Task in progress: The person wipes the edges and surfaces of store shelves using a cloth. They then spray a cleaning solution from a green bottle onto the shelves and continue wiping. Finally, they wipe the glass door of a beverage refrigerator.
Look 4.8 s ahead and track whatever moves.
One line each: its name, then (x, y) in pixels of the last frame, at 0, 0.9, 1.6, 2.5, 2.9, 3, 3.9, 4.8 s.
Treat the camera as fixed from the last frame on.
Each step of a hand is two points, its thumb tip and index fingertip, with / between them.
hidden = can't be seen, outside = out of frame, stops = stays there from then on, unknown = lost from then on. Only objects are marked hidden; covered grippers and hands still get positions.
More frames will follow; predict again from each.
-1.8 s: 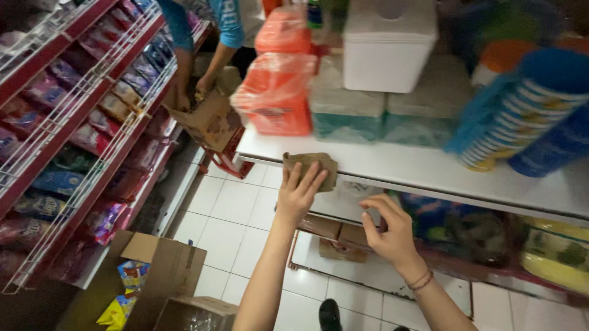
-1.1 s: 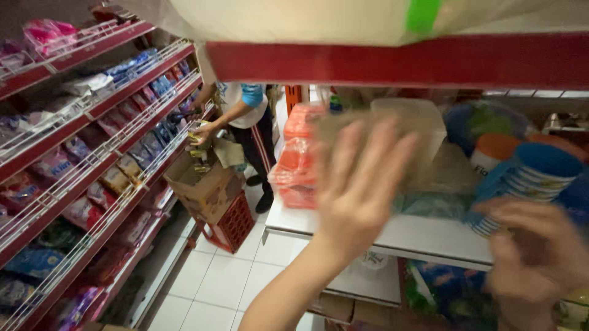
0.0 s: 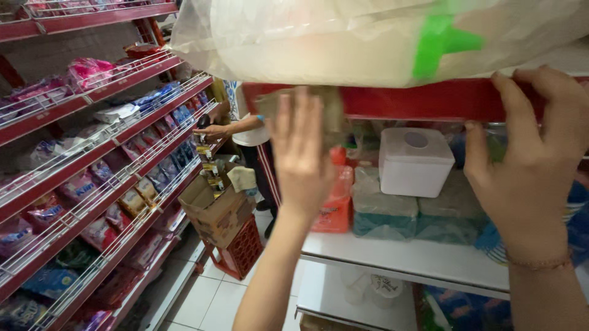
plain olive-brown cloth: (300, 112) (492, 134) (291, 117) (331, 113) (290, 104) (290, 104) (363, 103) (356, 119)
left hand: (315, 146)/(316, 100) (489, 159)/(524, 119) (305, 137)/(299, 100) (329, 135)/(334, 93) (305, 128)/(298, 78) (304, 127)/(300, 75) (368, 121)/(386, 81) (369, 147)/(382, 109)
right hand: (483, 122)/(504, 90) (482, 121)/(517, 106) (487, 132)/(506, 138) (485, 123)/(503, 124) (433, 131)/(436, 93) (413, 133)/(412, 91) (483, 124)/(491, 84) (569, 135)/outside

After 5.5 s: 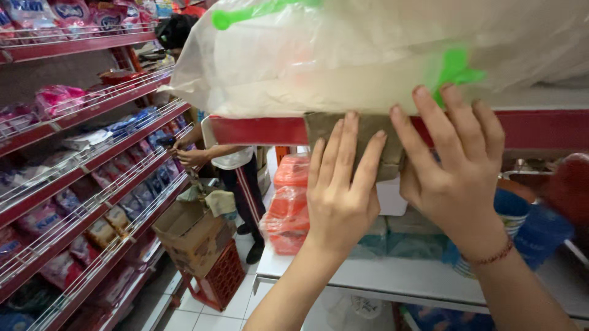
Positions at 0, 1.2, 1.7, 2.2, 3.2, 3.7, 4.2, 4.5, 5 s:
plain olive-brown cloth: (354, 143) (273, 149) (508, 159) (351, 154) (354, 143) (377, 146) (264, 152) (391, 156) (265, 150)
left hand: (364, 164)/(378, 128) (276, 173)/(288, 142) (518, 189)/(547, 159) (346, 180)/(366, 150) (346, 159)/(351, 137) (384, 158)/(383, 136) (270, 169)/(264, 142) (396, 170)/(397, 144) (274, 167)/(269, 139)
right hand: (416, 146)/(397, 116) (414, 153)/(431, 126) outside (471, 152)/(480, 125) (456, 149)/(479, 161) (451, 151)/(473, 160) (460, 154)/(479, 162) (451, 153)/(471, 164) (465, 159)/(479, 163)

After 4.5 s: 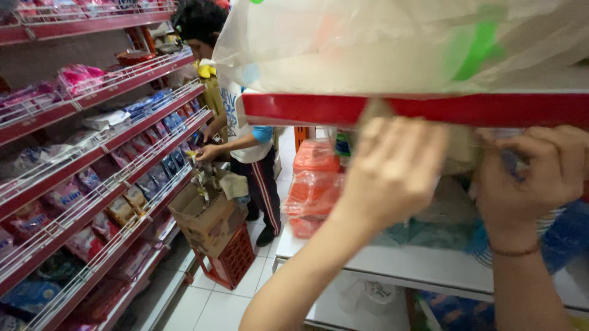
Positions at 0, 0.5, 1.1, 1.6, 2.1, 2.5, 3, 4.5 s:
plain olive-brown cloth: (423, 138) (292, 131) (444, 118) (576, 116) outside outside outside outside
left hand: (427, 153)/(430, 125) (300, 148)/(296, 119) (464, 129)/(473, 96) outside outside outside outside outside
right hand: (483, 138)/(504, 149) (497, 145)/(513, 148) (536, 149)/(542, 131) outside outside outside outside outside

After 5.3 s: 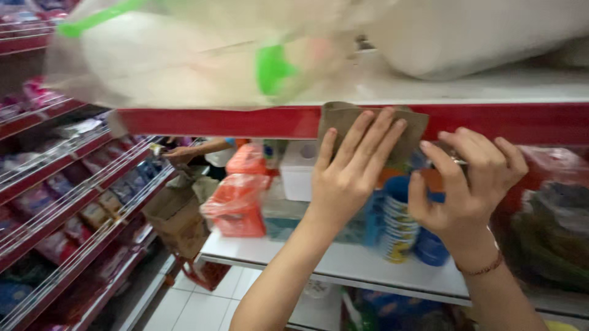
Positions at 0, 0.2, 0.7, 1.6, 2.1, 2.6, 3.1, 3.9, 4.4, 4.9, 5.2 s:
plain olive-brown cloth: (373, 133) (286, 127) (171, 117) (222, 182) outside outside outside outside outside stops
gray-green checked cloth: hidden hidden hidden hidden (424, 320) (424, 320) (434, 316) outside outside outside (393, 271)
left hand: (380, 150)/(398, 118) (284, 141)/(299, 112) (184, 140)/(154, 105) (208, 207)/(200, 170) (311, 330)/(307, 311) outside (445, 328)/(429, 307) outside outside outside/(434, 308) (431, 293)/(414, 264)
right hand: (420, 170)/(427, 150) (350, 163)/(350, 143) (271, 149)/(263, 120) (278, 159)/(275, 137) (335, 321)/(330, 314) outside outside outside outside outside outside/(459, 324)

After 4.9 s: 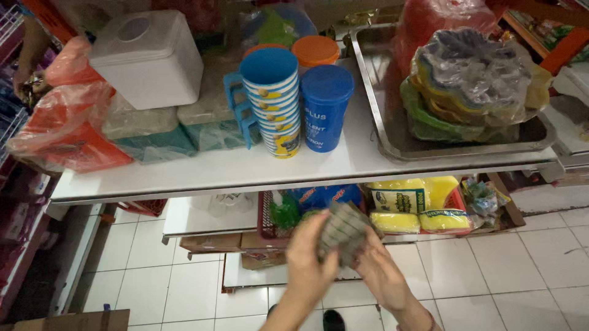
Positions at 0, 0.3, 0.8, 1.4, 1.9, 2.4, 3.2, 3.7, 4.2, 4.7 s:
gray-green checked cloth: (342, 233) (300, 177) (357, 174) (359, 177) (416, 182) (490, 181) (427, 182) (223, 194) (350, 184) (209, 188)
left hand: (335, 242)/(324, 211) (326, 194)/(306, 170) (373, 192)/(387, 168) (368, 199)/(383, 182) (433, 190)/(449, 173) (510, 194)/(533, 177) (436, 199)/(459, 179) (232, 207)/(216, 183) (347, 201)/(350, 169) (192, 207)/(188, 176)
right hand: (375, 247)/(356, 222) (370, 235)/(355, 216) (383, 229)/(372, 217) (409, 225)/(397, 216) (462, 226)/(452, 218) (503, 233)/(494, 223) (433, 235)/(426, 226) (331, 214)/(326, 208) (368, 212)/(366, 204) (303, 203)/(300, 198)

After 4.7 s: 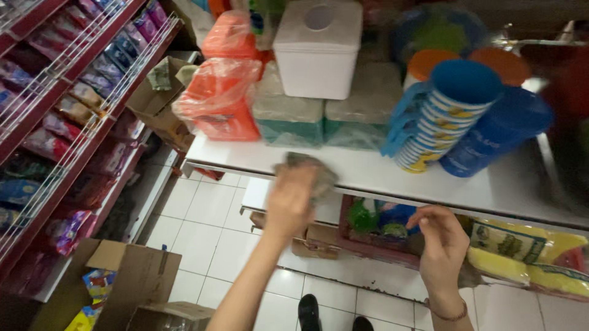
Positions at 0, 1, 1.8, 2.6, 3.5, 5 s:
gray-green checked cloth: (308, 177) (298, 172) (283, 172) (253, 162) (254, 168) (238, 169)
left hand: (306, 196)/(313, 167) (303, 191)/(301, 168) (294, 191)/(289, 164) (260, 179)/(255, 151) (258, 185)/(261, 162) (247, 192)/(236, 160)
right hand: (423, 220)/(420, 213) (377, 196)/(374, 177) (377, 195)/(379, 177) (296, 192)/(290, 181) (272, 180)/(271, 173) (300, 199)/(295, 196)

